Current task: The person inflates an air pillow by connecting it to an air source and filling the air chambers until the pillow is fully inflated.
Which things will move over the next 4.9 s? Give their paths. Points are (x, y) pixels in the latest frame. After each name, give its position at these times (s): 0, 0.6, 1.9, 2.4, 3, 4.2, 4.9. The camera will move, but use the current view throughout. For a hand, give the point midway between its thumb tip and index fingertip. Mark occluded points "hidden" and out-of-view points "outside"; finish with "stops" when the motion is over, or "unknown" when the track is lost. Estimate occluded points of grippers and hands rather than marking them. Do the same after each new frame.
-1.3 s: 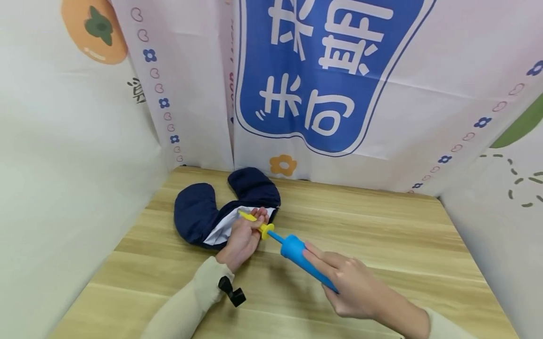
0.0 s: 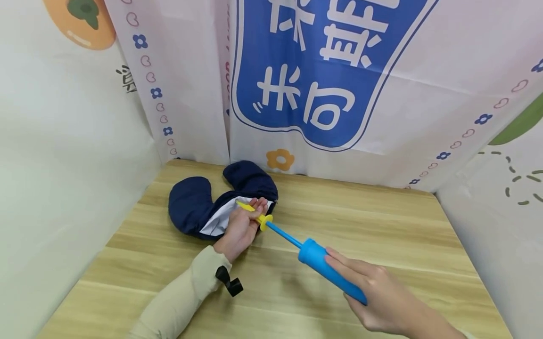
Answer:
navy U-shaped inflatable neck pillow: (221, 202) (222, 203) (225, 203) (231, 207) (229, 205) (222, 206) (225, 207)
blue hand pump with yellow nozzle: (314, 255) (282, 237) (292, 240) (322, 258) (301, 244) (309, 258) (273, 244)
left hand: (253, 203) (254, 208) (259, 207) (269, 207) (262, 203) (254, 206) (254, 215)
right hand: (325, 273) (290, 251) (300, 254) (330, 276) (308, 261) (319, 281) (282, 264)

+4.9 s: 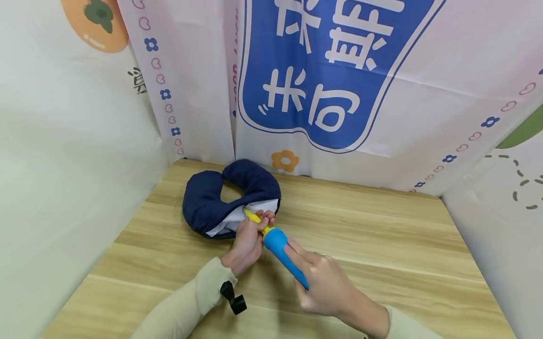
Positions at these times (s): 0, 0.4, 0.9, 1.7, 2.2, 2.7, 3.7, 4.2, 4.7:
blue hand pump with yellow nozzle: (277, 243) (312, 261) (283, 245) (313, 258) (288, 245) (319, 258) (322, 262) (278, 244) (284, 241)
left hand: (258, 214) (257, 210) (255, 216) (257, 211) (255, 213) (255, 210) (258, 213) (256, 217) (241, 224)
right hand: (286, 263) (321, 280) (291, 263) (321, 275) (295, 262) (329, 274) (333, 281) (285, 259) (291, 254)

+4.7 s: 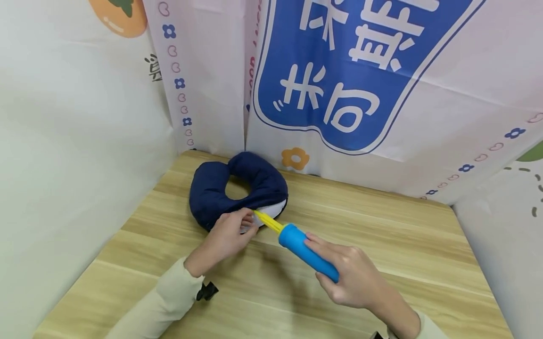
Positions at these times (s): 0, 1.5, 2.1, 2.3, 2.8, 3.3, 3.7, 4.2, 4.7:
navy U-shaped inflatable neck pillow: (238, 203) (250, 191) (252, 191) (253, 190) (258, 195) (259, 199) (260, 201) (268, 206) (268, 206)
blue hand pump with yellow nozzle: (296, 241) (303, 242) (308, 245) (310, 246) (328, 247) (388, 242) (401, 239) (394, 242) (393, 243)
right hand: (302, 255) (304, 244) (278, 234) (279, 235) (294, 237) (350, 231) (370, 228) (363, 231) (360, 231)

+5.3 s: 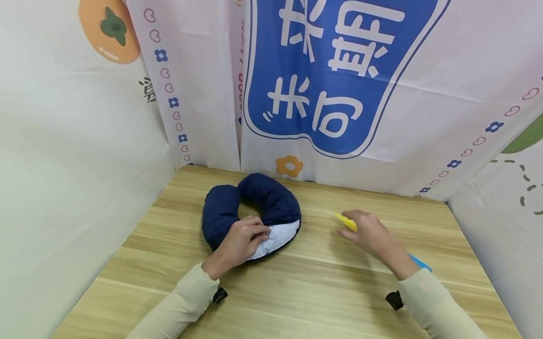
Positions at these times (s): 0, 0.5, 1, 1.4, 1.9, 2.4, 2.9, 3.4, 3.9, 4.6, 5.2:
navy U-shaped inflatable neck pillow: (262, 213) (262, 213) (263, 214) (263, 214) (264, 215) (263, 214) (264, 215) (266, 217) (267, 218) (267, 220) (262, 226)
left hand: (263, 234) (263, 234) (264, 234) (264, 234) (264, 235) (263, 234) (262, 236) (264, 238) (265, 238) (258, 232) (267, 247)
right hand: (332, 221) (287, 232) (273, 240) (271, 239) (266, 238) (263, 240) (262, 241) (264, 241) (265, 241) (265, 240) (281, 240)

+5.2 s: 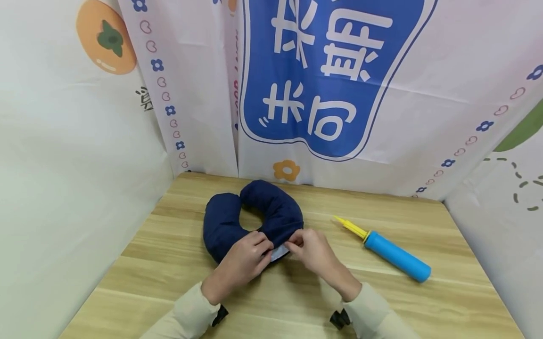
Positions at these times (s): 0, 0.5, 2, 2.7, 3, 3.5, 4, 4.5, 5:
navy U-shaped inflatable neck pillow: (260, 230) (254, 235) (269, 219) (266, 225) (264, 224) (265, 223) (264, 217) (267, 215) (270, 215)
left hand: (265, 250) (263, 262) (232, 222) (268, 262) (264, 257) (258, 258) (258, 247) (255, 244) (252, 241)
right hand: (279, 244) (295, 230) (283, 250) (266, 260) (260, 259) (261, 255) (263, 240) (269, 236) (275, 239)

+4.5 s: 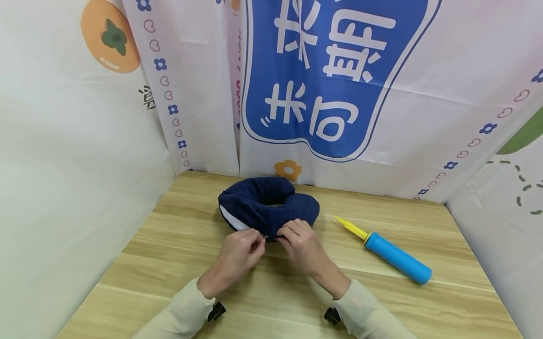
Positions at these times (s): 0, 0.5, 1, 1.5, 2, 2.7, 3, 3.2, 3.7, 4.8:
navy U-shaped inflatable neck pillow: (267, 215) (270, 215) (272, 216) (275, 213) (277, 213) (281, 219) (283, 221) (284, 223) (284, 232) (271, 236)
left hand: (255, 244) (252, 241) (253, 244) (250, 237) (249, 240) (249, 245) (238, 246) (237, 249) (233, 230) (224, 231)
right hand: (270, 236) (275, 239) (276, 237) (280, 237) (280, 232) (274, 239) (279, 241) (279, 245) (309, 239) (312, 216)

